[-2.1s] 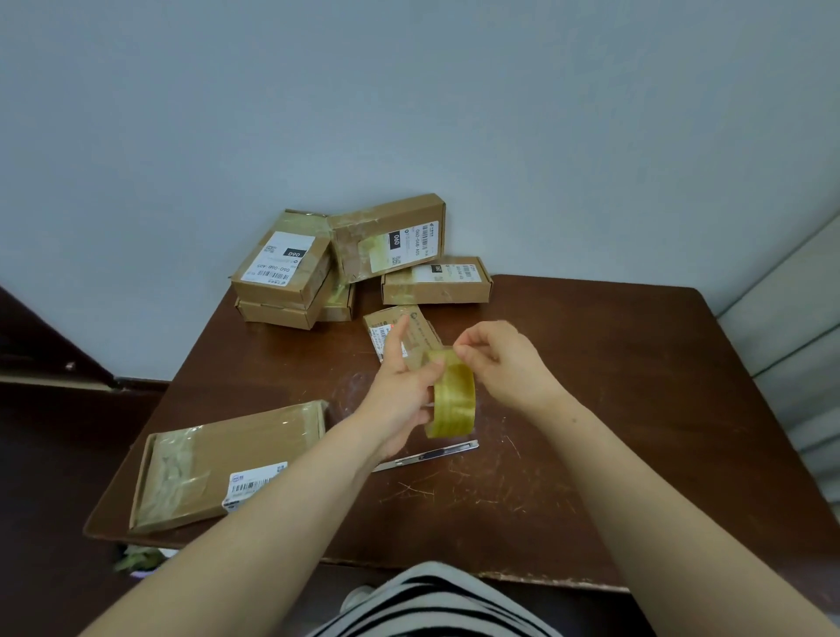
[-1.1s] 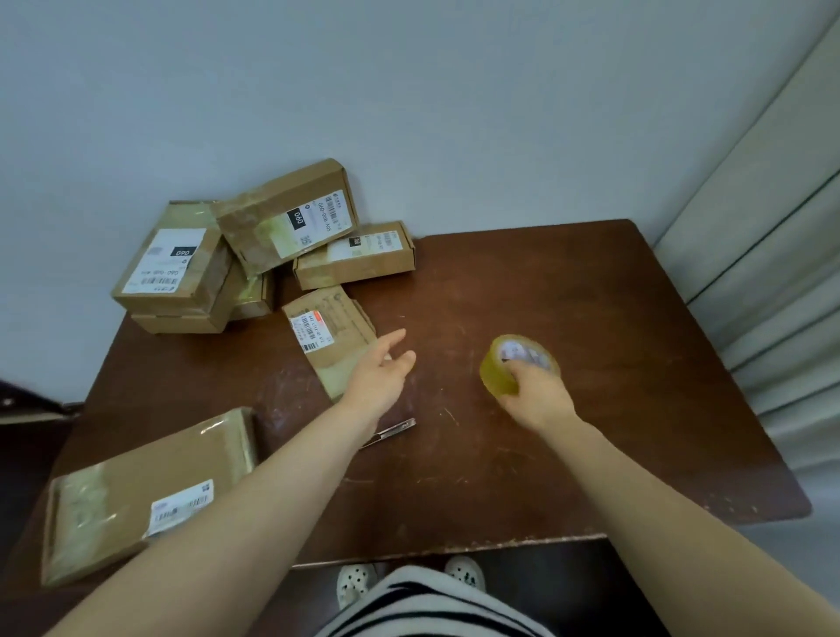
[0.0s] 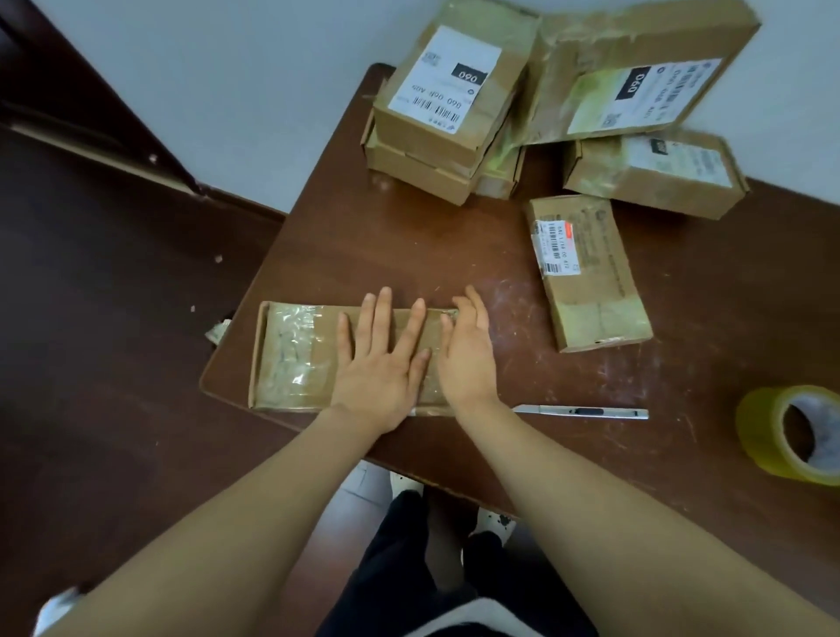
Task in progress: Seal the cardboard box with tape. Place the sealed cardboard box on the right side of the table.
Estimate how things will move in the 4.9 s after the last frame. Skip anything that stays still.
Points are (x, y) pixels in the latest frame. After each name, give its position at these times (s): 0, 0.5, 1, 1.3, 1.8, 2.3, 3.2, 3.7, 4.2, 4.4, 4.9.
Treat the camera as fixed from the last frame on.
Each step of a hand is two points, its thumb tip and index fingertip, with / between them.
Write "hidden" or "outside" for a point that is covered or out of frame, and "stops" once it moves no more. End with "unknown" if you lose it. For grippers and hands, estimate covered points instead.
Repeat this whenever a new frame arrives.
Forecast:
flat cardboard box with small barcode label: (357, 359) (357, 359) (357, 359) (357, 359) (352, 363) (604, 266) outside outside outside stops
left hand: (422, 349)/(413, 302) (419, 349)/(410, 302) (422, 349)/(412, 300) (422, 351)/(415, 302) (288, 329)/(242, 315) (516, 236)/(478, 169) outside outside outside/(792, 217) (668, 235)/(639, 200) (413, 188)/(392, 154)
right hand: (446, 314)/(454, 294) (455, 314)/(462, 292) (451, 375)/(472, 339) (447, 330)/(459, 288) (445, 352)/(460, 326) (786, 279)/(761, 257) outside outside outside (766, 256)/(755, 226) (564, 187)/(549, 168)

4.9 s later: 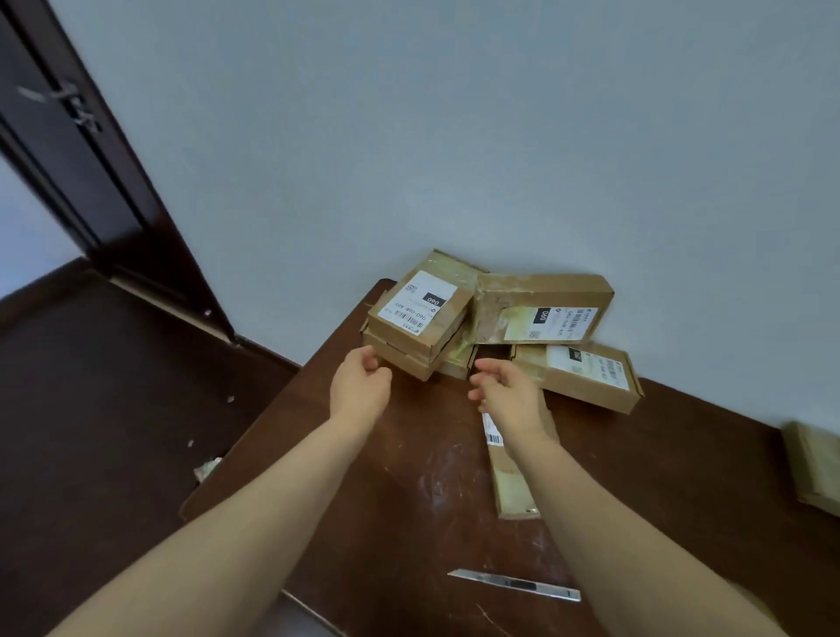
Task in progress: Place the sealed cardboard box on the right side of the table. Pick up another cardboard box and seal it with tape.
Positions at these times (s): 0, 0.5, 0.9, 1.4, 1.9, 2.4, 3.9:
taped cardboard box with large 060 shipping label: (424, 303) (423, 303) (416, 288) (470, 261) (459, 270) (463, 286) (390, 429)
left hand: (379, 368)/(370, 344) (376, 315)/(352, 318) (365, 306)/(360, 310) (407, 329)/(418, 328) (470, 267)/(454, 251) (424, 278)/(439, 268) (350, 396)/(331, 361)
right hand: (486, 377)/(475, 364) (440, 333)/(445, 341) (393, 312)/(407, 296) (419, 326)/(446, 297) (422, 359)/(476, 302) (479, 324)/(548, 330) (419, 476)/(431, 415)

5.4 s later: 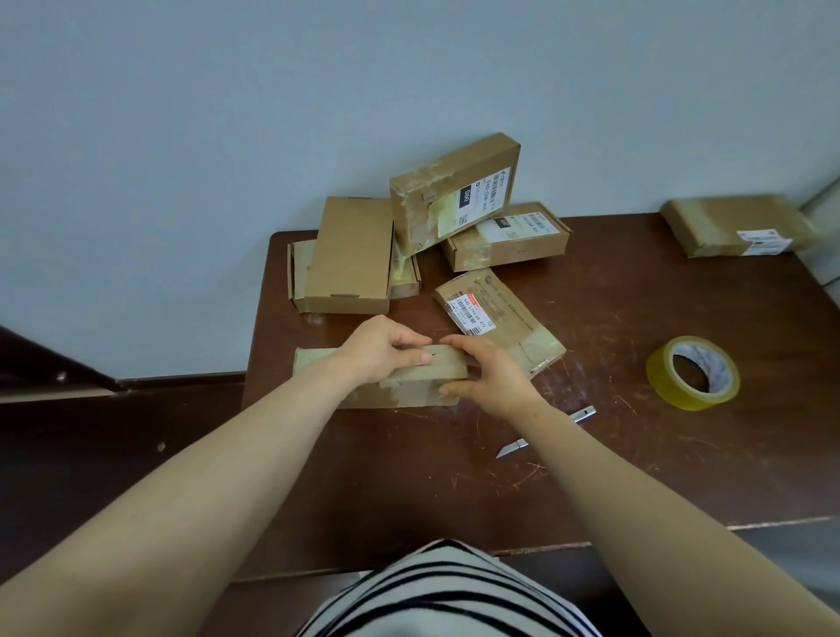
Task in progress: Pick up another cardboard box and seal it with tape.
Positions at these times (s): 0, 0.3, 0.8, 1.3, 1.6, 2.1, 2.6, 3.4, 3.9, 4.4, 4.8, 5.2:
roll of yellowish clear packing tape: (693, 373) (693, 373) (693, 373) (693, 373) (693, 373) (693, 373) (700, 372) (585, 279) (480, 267) (429, 281) (426, 284) (427, 295)
left hand: (432, 356)/(431, 341) (434, 350)/(434, 321) (421, 370)/(440, 332) (392, 389)/(425, 355) (404, 368)/(435, 335) (413, 387)/(428, 349) (565, 348)/(570, 302) (558, 272)/(569, 274) (462, 275)/(484, 256) (417, 276)/(439, 257) (419, 320)/(411, 215) (427, 282)/(430, 272)
right hand: (440, 391)/(439, 341) (440, 391)/(440, 339) (441, 390)/(439, 339) (438, 389)/(439, 339) (440, 388)/(439, 339) (445, 396)/(451, 316) (654, 383)/(670, 346) (565, 328)/(570, 306) (466, 319)/(462, 303) (433, 282)/(427, 277) (458, 241)/(438, 248) (470, 234)/(428, 252)

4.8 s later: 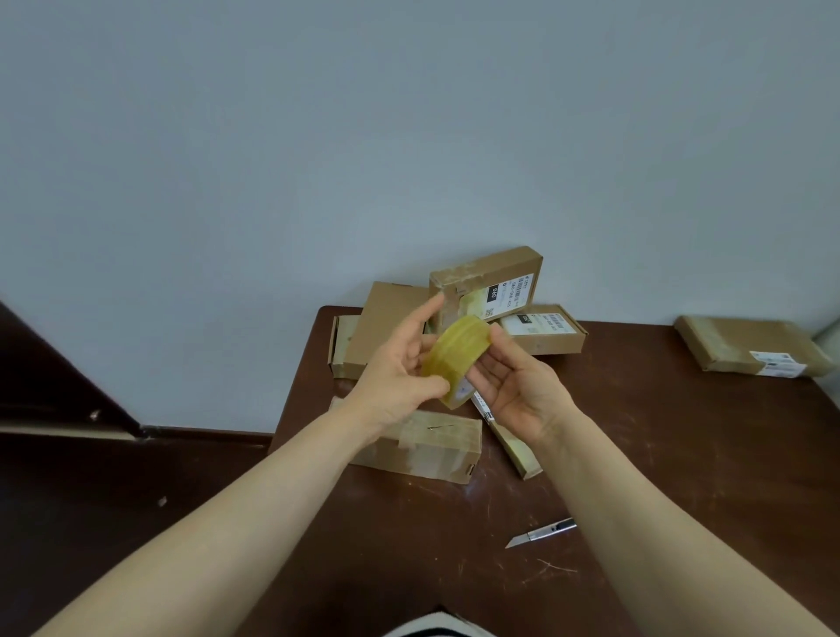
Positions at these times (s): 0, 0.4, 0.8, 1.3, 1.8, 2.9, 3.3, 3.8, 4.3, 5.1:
roll of yellowish clear packing tape: (455, 360) (457, 370) (454, 379) (483, 392) (490, 404) (513, 422) (511, 430) (509, 437) (516, 439) (526, 455)
left hand: (446, 389)/(449, 304) (457, 357)/(460, 349) (428, 322)/(431, 326) (367, 321)/(362, 326) (330, 352)/(324, 354) (321, 403)/(320, 403) (327, 407)/(326, 405) (322, 397)/(328, 388) (329, 400)/(329, 396) (328, 401)/(331, 401)
right hand: (485, 327)/(468, 332) (495, 323)/(459, 334) (435, 385)/(435, 380) (456, 357)/(488, 381) (456, 365)/(486, 386) (460, 388)/(510, 397) (461, 396)/(506, 403) (462, 402)/(503, 412) (465, 411)/(503, 415) (466, 423)/(514, 427)

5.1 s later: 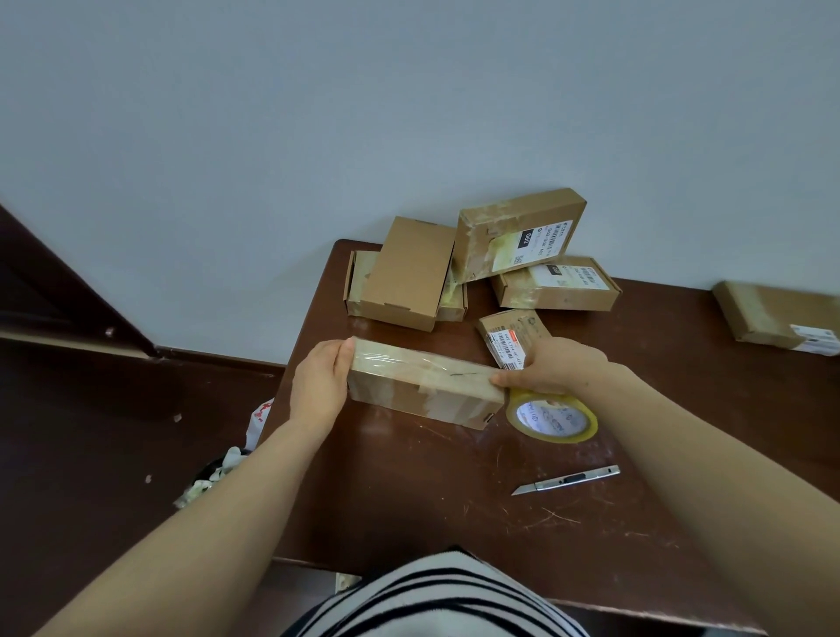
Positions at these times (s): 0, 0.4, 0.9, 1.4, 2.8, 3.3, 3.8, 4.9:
roll of yellowish clear packing tape: (551, 412) (540, 418) (538, 419) (533, 431) (525, 428) (526, 426) (541, 409) (499, 380)
taped cardboard box with large 060 shipping label: (425, 384) (430, 384) (419, 379) (422, 370) (418, 375) (417, 372) (419, 366) (384, 359)
left hand: (344, 339)/(346, 339) (372, 328)/(358, 300) (486, 377)/(481, 358) (504, 368)/(477, 373) (477, 361)/(466, 340) (500, 370)/(484, 373) (507, 362)/(495, 359) (338, 288)/(353, 294)
right hand: (486, 373)/(536, 382) (488, 374)/(530, 399) (488, 374)/(532, 399) (522, 370)/(522, 390) (519, 369)/(515, 385) (511, 365)/(515, 384) (516, 357)/(534, 390) (435, 326)/(489, 344)

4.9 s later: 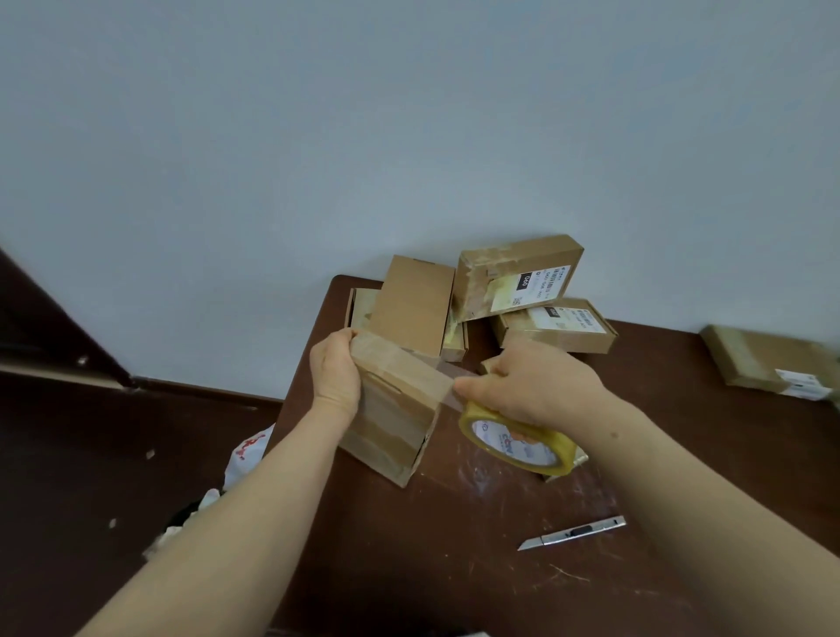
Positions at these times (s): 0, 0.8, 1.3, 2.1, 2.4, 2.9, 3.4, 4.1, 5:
roll of yellowish clear packing tape: (516, 435) (483, 462) (471, 460) (364, 408) (469, 461) (571, 515) (547, 531) (539, 540) (536, 538)
taped cardboard box with large 060 shipping label: (390, 406) (391, 424) (388, 405) (411, 472) (408, 465) (411, 458) (413, 462) (398, 478) (403, 474)
left hand: (344, 331)/(360, 338) (438, 342)/(411, 341) (478, 392)/(457, 385) (317, 371)/(351, 389) (316, 372)/(354, 401) (324, 371)/(356, 399) (356, 371)/(358, 409) (508, 502)/(498, 461) (495, 511)/(513, 493)
right hand: (449, 376)/(505, 396) (437, 398)/(480, 433) (444, 402)/(469, 433) (329, 374)/(351, 400) (411, 410)/(457, 442) (509, 461)/(566, 489) (492, 473)/(538, 508) (498, 471)/(528, 500) (502, 476)/(531, 508)

